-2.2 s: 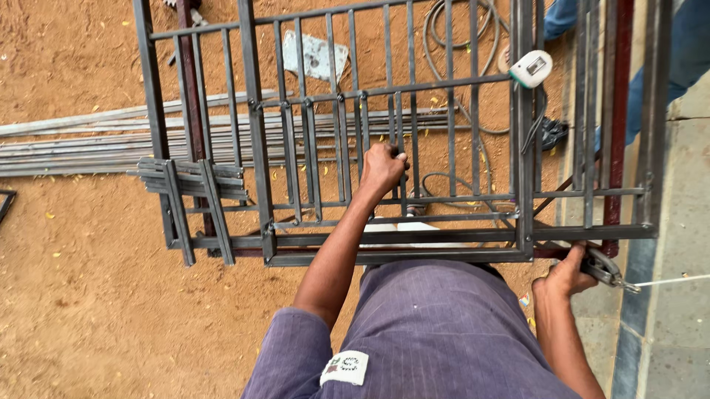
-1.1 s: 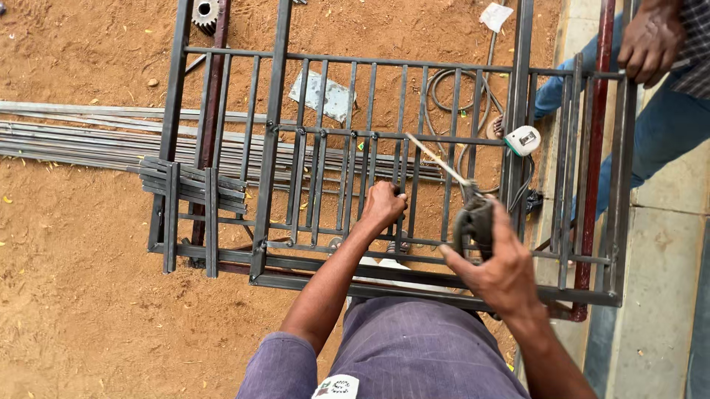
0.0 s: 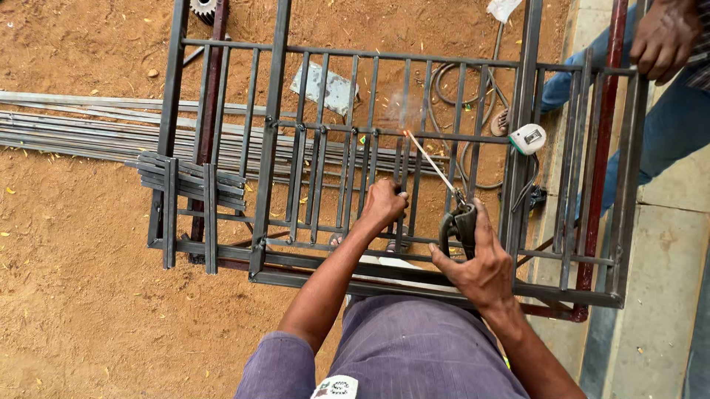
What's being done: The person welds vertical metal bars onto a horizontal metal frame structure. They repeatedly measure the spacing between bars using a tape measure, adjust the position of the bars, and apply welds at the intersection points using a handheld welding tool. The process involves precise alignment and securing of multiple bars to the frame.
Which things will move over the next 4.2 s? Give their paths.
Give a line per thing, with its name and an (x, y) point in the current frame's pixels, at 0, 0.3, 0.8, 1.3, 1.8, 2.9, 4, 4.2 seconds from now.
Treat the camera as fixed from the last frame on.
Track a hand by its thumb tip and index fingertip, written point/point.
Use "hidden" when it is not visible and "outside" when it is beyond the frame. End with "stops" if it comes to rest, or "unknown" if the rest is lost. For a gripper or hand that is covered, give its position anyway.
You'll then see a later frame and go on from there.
welding electrode holder with rod: (460, 228) (461, 231) (459, 231) (460, 232) (474, 235) (620, 333) (583, 294) (606, 303)
short square steel bar: (402, 194) (403, 193) (404, 194) (405, 196) (408, 196) (434, 186) (435, 176) (428, 184)
left hand: (404, 196)/(401, 192) (404, 197)/(400, 192) (407, 197)/(400, 198) (409, 196)/(404, 201) (401, 200)/(403, 201) (424, 190)/(420, 188) (401, 181)/(399, 184) (399, 184)/(397, 187)
right hand: (433, 250)/(480, 203) (433, 251)/(478, 203) (432, 252)/(476, 202) (433, 253)/(478, 203) (439, 252)/(490, 206) (586, 321)/(640, 337) (544, 274)/(597, 294) (512, 190)/(561, 171)

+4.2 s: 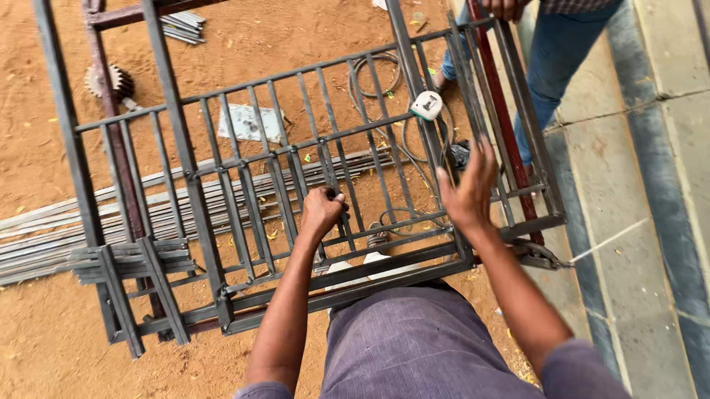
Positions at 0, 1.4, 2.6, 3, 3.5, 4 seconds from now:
white and green tape measure: (427, 105) (380, 246) (463, 202) stops
short square steel bar: (338, 195) (343, 209) (343, 209) (360, 191) (364, 178) (370, 176)
left hand: (340, 195)/(340, 198) (377, 234)/(376, 230) (371, 193)/(360, 178) (381, 187)/(357, 183) stops
right hand: (439, 168)/(472, 137) (380, 245)/(384, 226) (456, 204)/(452, 198) stops

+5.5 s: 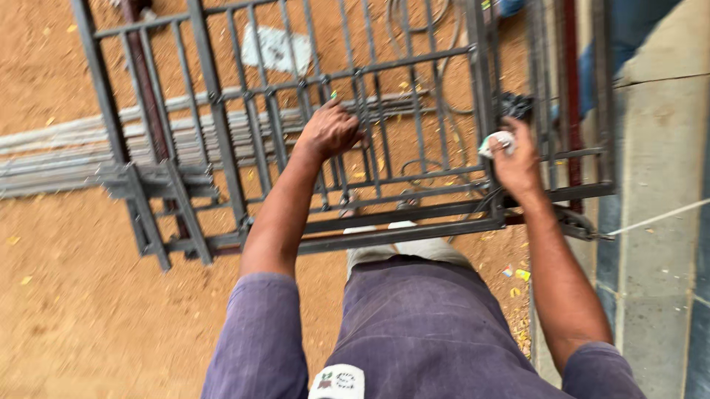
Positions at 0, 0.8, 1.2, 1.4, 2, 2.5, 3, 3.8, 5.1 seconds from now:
welding electrode holder with rod: (572, 224) (572, 224) (572, 224) (572, 224) (572, 224) (563, 215) (419, 307) (382, 320) (387, 324)
white and green tape measure: (499, 144) (485, 118) stops
short square steel bar: (369, 135) (370, 123) (366, 118) (366, 116) (366, 114) (365, 114) (365, 107) stops
left hand: (367, 132)/(347, 133) (367, 118)/(345, 125) (367, 115)/(344, 120) (366, 113)/(344, 119) (365, 111)/(342, 116) (365, 112)/(342, 114) (361, 103)/(342, 108) stops
right hand: (492, 139)/(505, 119) (379, 182)/(388, 159) (380, 178)/(390, 156) (382, 177)/(396, 148) (547, 210)/(577, 214) (579, 209)/(605, 208) (431, 295)/(465, 281) (375, 306)/(420, 275) (373, 310)/(423, 277)

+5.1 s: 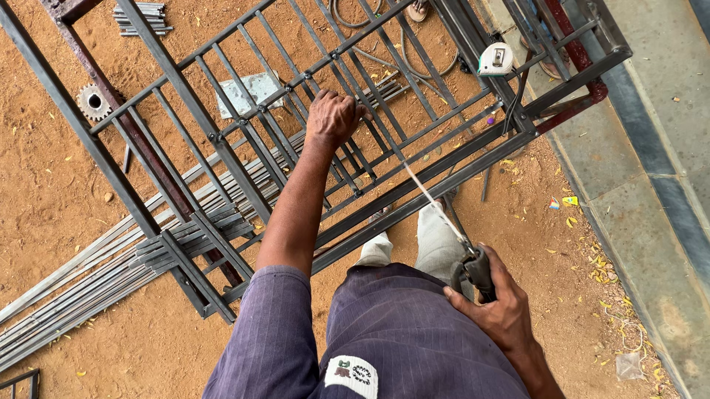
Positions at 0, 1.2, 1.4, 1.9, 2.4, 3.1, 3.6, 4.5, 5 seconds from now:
welding electrode holder with rod: (477, 275) (475, 271) (474, 271) (472, 272) (475, 267) (465, 268) (488, 255) (472, 269) (472, 269)
right hand: (446, 295)/(485, 245) (444, 293)/(483, 243) (443, 293)/(482, 243) (444, 292)/(481, 244) (452, 285)/(482, 243) (450, 285)/(479, 243) (467, 272)/(490, 242) (450, 286)/(482, 242) (448, 288)/(479, 241)

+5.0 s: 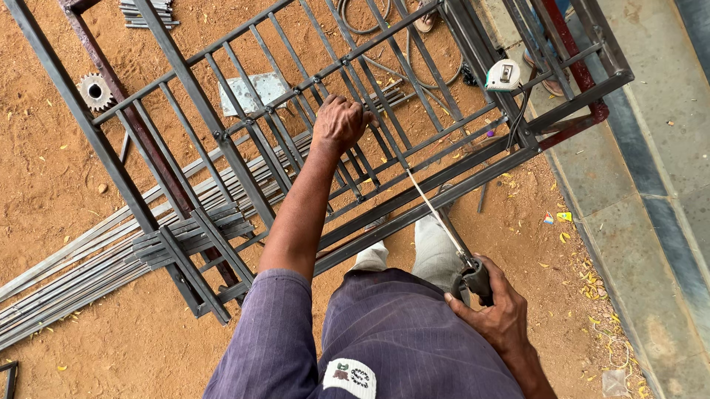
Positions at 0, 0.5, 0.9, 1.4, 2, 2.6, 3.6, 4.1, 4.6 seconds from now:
welding electrode holder with rod: (475, 282) (473, 280) (473, 282) (486, 280) (595, 261) (598, 157) (553, 163) stops
white and green tape measure: (504, 75) (504, 75) (504, 75) (504, 75) (504, 75) (504, 75) (504, 75) (405, 121) (354, 204)
short square steel bar: (376, 115) (376, 116) (377, 117) (376, 119) (373, 125) (308, 155) stops
left hand: (371, 111)/(353, 123) (369, 116)/(364, 123) (375, 123)/(355, 127) (371, 115)/(355, 122) (368, 120)/(352, 134) (329, 151)/(318, 152) (289, 159)/(291, 160) (304, 174)/(299, 175) (344, 182)/(353, 190)
right hand: (448, 298)/(480, 254) (449, 297)/(481, 253) (449, 297)/(482, 254) (456, 294)/(490, 255) (554, 258)/(596, 258) (560, 155)/(587, 156) (501, 141)/(524, 117) (389, 122)/(398, 90) (360, 190)/(358, 168)

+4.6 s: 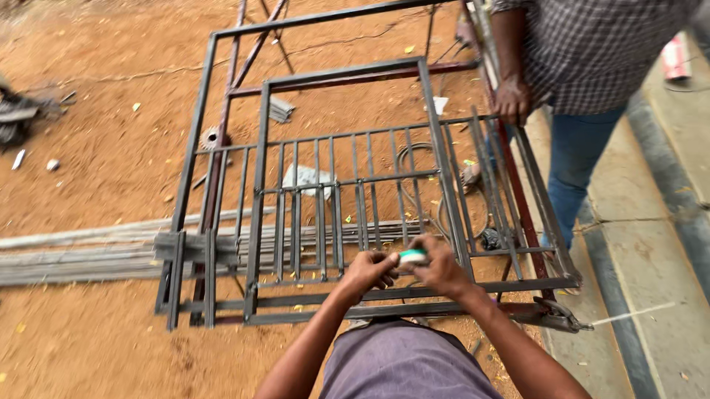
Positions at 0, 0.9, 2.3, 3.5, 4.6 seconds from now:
white and green tape measure: (413, 257) (500, 261) (395, 297) hidden hidden
short square steel bar: (210, 277) (210, 277) (210, 277) (210, 277) (253, 233)
left hand: (393, 253)/(394, 264) (349, 259)/(353, 268) (331, 370)/(325, 393) outside (260, 268)/(253, 267)
right hand: (403, 264)/(410, 247) (499, 270)/(493, 266) (403, 322)/(397, 306) (433, 343)/(437, 338) (462, 369)/(460, 366)

